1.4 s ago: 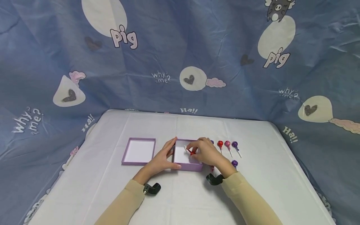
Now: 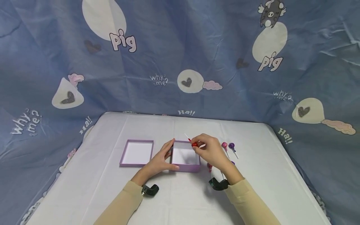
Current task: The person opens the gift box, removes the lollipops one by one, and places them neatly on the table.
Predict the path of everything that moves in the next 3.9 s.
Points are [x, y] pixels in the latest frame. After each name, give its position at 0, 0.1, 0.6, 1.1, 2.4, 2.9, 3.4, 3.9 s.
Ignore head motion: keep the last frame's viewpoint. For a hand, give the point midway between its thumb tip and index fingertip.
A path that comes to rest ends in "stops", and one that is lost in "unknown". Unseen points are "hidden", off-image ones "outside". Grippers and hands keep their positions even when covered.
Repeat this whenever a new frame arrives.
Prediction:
red lollipop: [195, 144] [195, 143] [206, 142] [216, 144] [244, 149] [245, 154] [245, 159] [241, 162]
right hand: [188, 145] [190, 144] [200, 143] [210, 145] [239, 148] [240, 152] [239, 158] [236, 162]

